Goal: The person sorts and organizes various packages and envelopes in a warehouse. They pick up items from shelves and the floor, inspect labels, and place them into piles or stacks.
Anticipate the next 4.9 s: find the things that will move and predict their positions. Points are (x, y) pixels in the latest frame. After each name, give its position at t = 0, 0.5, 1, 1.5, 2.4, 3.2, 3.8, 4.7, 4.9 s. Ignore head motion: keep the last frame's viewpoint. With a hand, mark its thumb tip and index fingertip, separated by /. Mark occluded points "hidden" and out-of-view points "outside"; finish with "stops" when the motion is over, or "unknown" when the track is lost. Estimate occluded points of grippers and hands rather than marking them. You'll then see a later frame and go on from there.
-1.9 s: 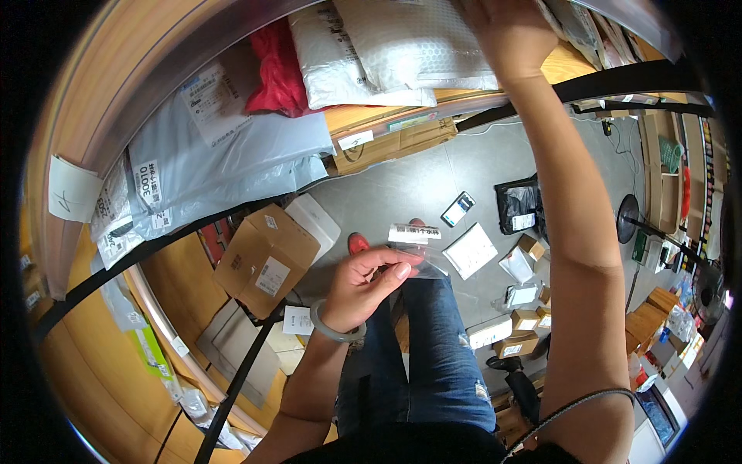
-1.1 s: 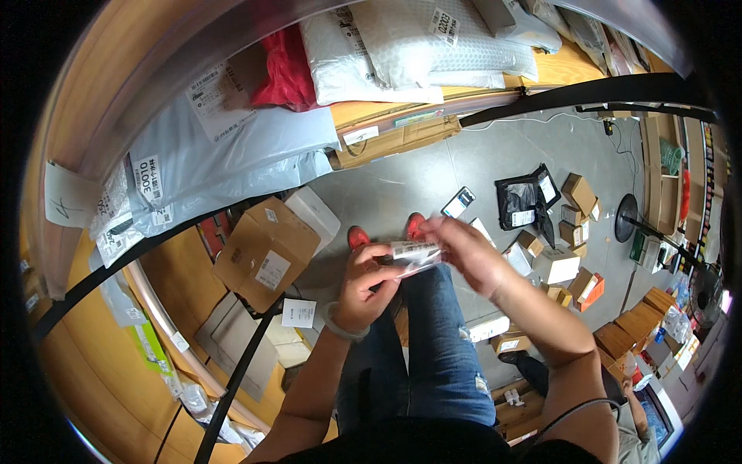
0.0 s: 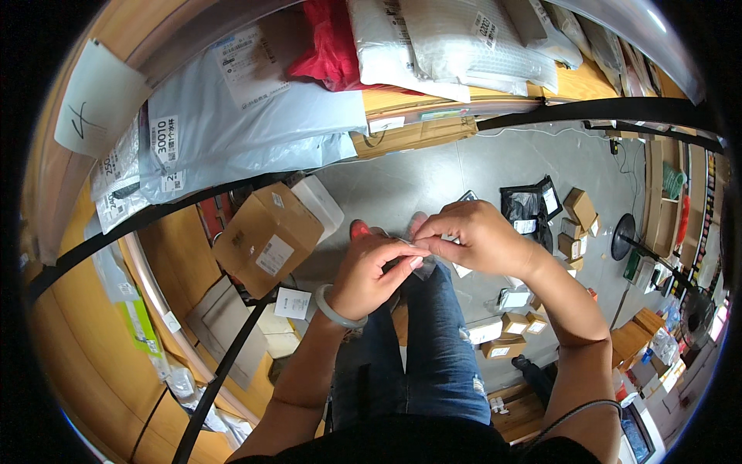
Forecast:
white label sticker 02002: (415, 258) (400, 245) (408, 258) (409, 258) (399, 249) (405, 258) (421, 106) (376, 24) (377, 24)
white label sticker 02001: hidden hidden hidden hidden (381, 242) (380, 244) (383, 211) (400, 231) (391, 213)
clear label backing film: (423, 266) (408, 263) (417, 275) (414, 266) (411, 269) (413, 273) (391, 251) (402, 255) (403, 253)
left hand: (417, 260)/(421, 252) (402, 255)/(401, 245) (415, 272)/(419, 268) (413, 271)/(411, 263) (407, 271)/(411, 264) (411, 269)/(408, 266) (381, 262)/(389, 253) (395, 261)/(403, 252) (395, 256)/(402, 227)
right hand: (427, 250)/(425, 239) (411, 252)/(409, 236) (413, 262)/(414, 255) (417, 261)/(417, 256) (405, 244)/(408, 242) (412, 258)/(412, 251) (459, 93)/(453, 103) (403, 53)/(403, 27) (382, 6)/outside

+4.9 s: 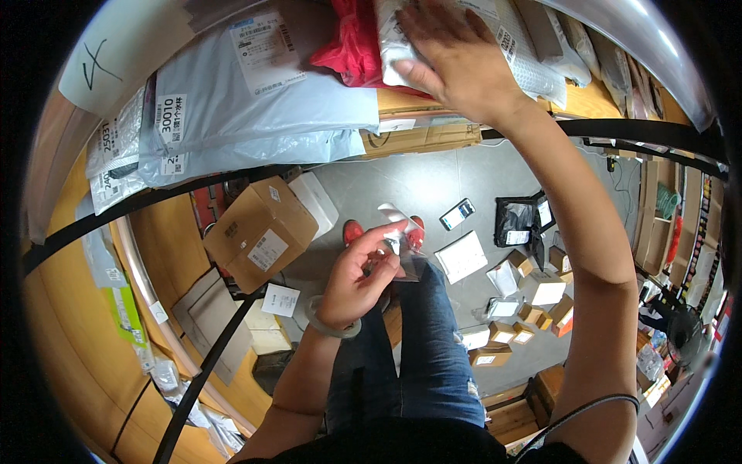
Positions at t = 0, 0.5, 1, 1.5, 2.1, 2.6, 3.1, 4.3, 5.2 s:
white label sticker 02001: (394, 215) (406, 229) (399, 241) (400, 227) hidden hidden (404, 252) (390, 222) (391, 199)
clear label backing film: (405, 255) (402, 252) (401, 246) (402, 241) (401, 251) (405, 255) (405, 260) (395, 237) (391, 230)
left hand: (396, 259)/(404, 230) (391, 274)/(405, 261) (387, 239)/(388, 234) (391, 241)/(392, 229) (391, 254)/(393, 248) (395, 254)/(398, 246) (394, 258)/(398, 249) (392, 249)/(391, 242) (378, 231)/(382, 217)
right hand: (406, 7)/outside (423, 204)/(405, 217) (406, 238)/(407, 231) (404, 229)/(401, 212) (411, 246)/(409, 236) (411, 241)/(404, 234) (411, 241)/(405, 233) (406, 242)/(407, 229) (413, 187)/(401, 196)

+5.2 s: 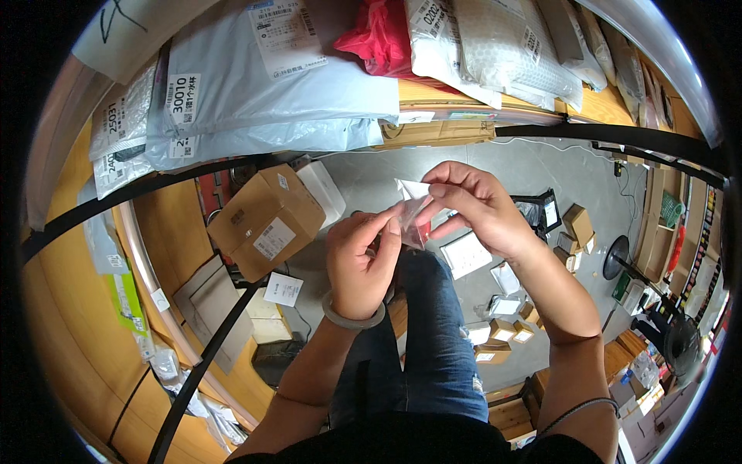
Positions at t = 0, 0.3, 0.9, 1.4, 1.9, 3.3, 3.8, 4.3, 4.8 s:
white label sticker 02001: (412, 191) (401, 190) (393, 199) (422, 111) outside (425, 21) (417, 13) (395, 1) (394, 6)
clear label backing film: (410, 223) (405, 221) (395, 218) hidden hidden hidden hidden hidden hidden
white plastic mailer: (438, 53) (438, 53) (438, 53) (438, 53) hidden outside outside outside outside
white bubble mailer: (512, 51) (512, 51) (512, 51) (512, 51) (539, 46) (522, 39) (522, 40) (526, 40) (519, 37)
left hand: (396, 223)/(401, 209) (396, 227)/(397, 209) (400, 215)/(397, 213) (341, 157)/(332, 138) (365, 41)/(344, 44) (347, 33)/(346, 40) (348, 32)/(345, 42) (351, 35)/(352, 44) (352, 36)/(352, 48)
right hand: (437, 181)/(422, 189) (412, 213)/(420, 189) (417, 207)/(412, 198) (445, 102)/(426, 85) (476, 12)/(481, 7) (446, 29)/(451, 19) (438, 23)/(441, 14) (427, 18)/(415, 5) (391, 45)/(398, 19)

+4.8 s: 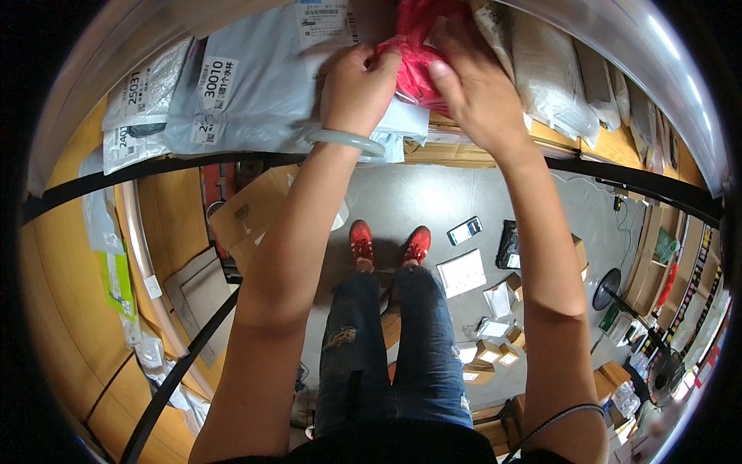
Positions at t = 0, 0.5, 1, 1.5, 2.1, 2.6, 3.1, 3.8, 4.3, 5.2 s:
red plastic mailer: (421, 58) (469, 78) (469, 78) (442, 75) (437, 74) (421, 69) (419, 71) (416, 71) (414, 73) (408, 52)
white label sticker 02001: (441, 27) (440, 33) (439, 39) (447, 43) (435, 46) (441, 42) (441, 44) (440, 42) (440, 40) (433, 39)
white plastic mailer: (493, 29) (506, 58) (506, 58) (506, 53) (478, 59) (489, 35) stops
left hand: (393, 49)/(387, 59) (431, 167)/(431, 170) (457, 201)/(453, 215) (423, 44)/(379, 28) (405, 67)/(402, 66) (402, 65)/(399, 63) (413, 60)/(412, 56) (408, 62)/(411, 58) (407, 61)/(411, 59) (398, 59)/(401, 55)
right hand: (433, 65)/(441, 39) (410, 258)/(428, 207) (451, 284)/(458, 254) (473, 60)/(476, 43) (484, 62)/(480, 39) (442, 62)/(445, 53) (442, 67)/(445, 57) (433, 70)/(438, 68) (434, 73)/(434, 62) (432, 62)/(435, 58)

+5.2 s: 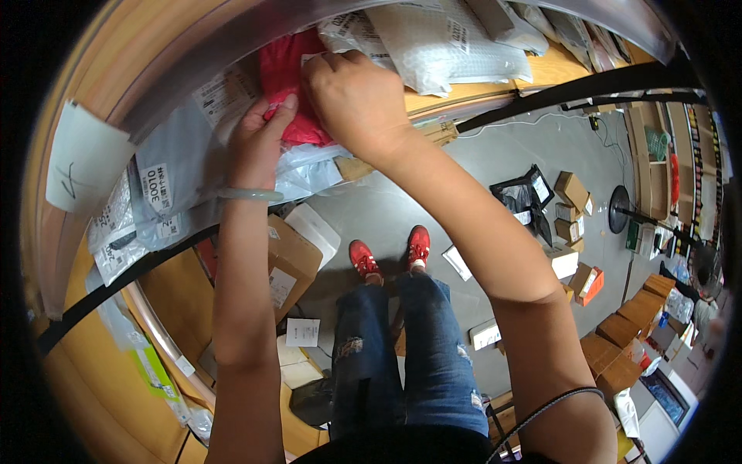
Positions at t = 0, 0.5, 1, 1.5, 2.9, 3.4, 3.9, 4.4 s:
red plastic mailer: (290, 88) (293, 90) (295, 91) (306, 91) (317, 98) stops
left hand: (292, 95)/(297, 88) (286, 93)/(290, 91) (287, 96)/(295, 90) (295, 95)/(298, 90) (306, 84)/(304, 80) (299, 89)/(305, 88) stops
right hand: (318, 83)/(321, 78) (314, 74)/(327, 67) (315, 87)/(319, 73) (320, 73)/(327, 65) (320, 66)/(328, 54) (332, 75)/(332, 65) (335, 77)/(336, 68) (327, 78)/(321, 59)

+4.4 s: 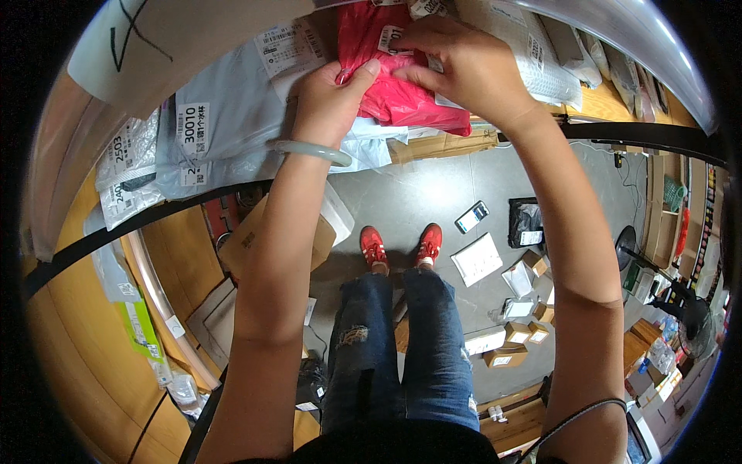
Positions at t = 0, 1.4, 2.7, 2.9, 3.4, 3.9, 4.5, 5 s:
red plastic mailer: (392, 77) (393, 67) (398, 64) (397, 64) (399, 66) (397, 63) (399, 59) (387, 75)
white label sticker 02001: (393, 39) (389, 34) (387, 18) (388, 15) (394, 9) (395, 3) outside (449, 163)
white bubble mailer: (524, 52) (527, 11) (505, 92) stops
left hand: (376, 62)/(377, 64) (365, 66)/(368, 59) (372, 49)/(370, 52) (372, 49)/(370, 53) (374, 51)/(374, 54) (371, 50)/(371, 54) (371, 54)/(366, 59) (409, 123)/(389, 116)
right hand: (408, 57)/(406, 37) (553, 68)/(545, 36) (387, 30)/(395, 22) (384, 26)/(391, 20) (389, 17)/(391, 10) (390, 8)/outside outside (461, 156)/(463, 163)

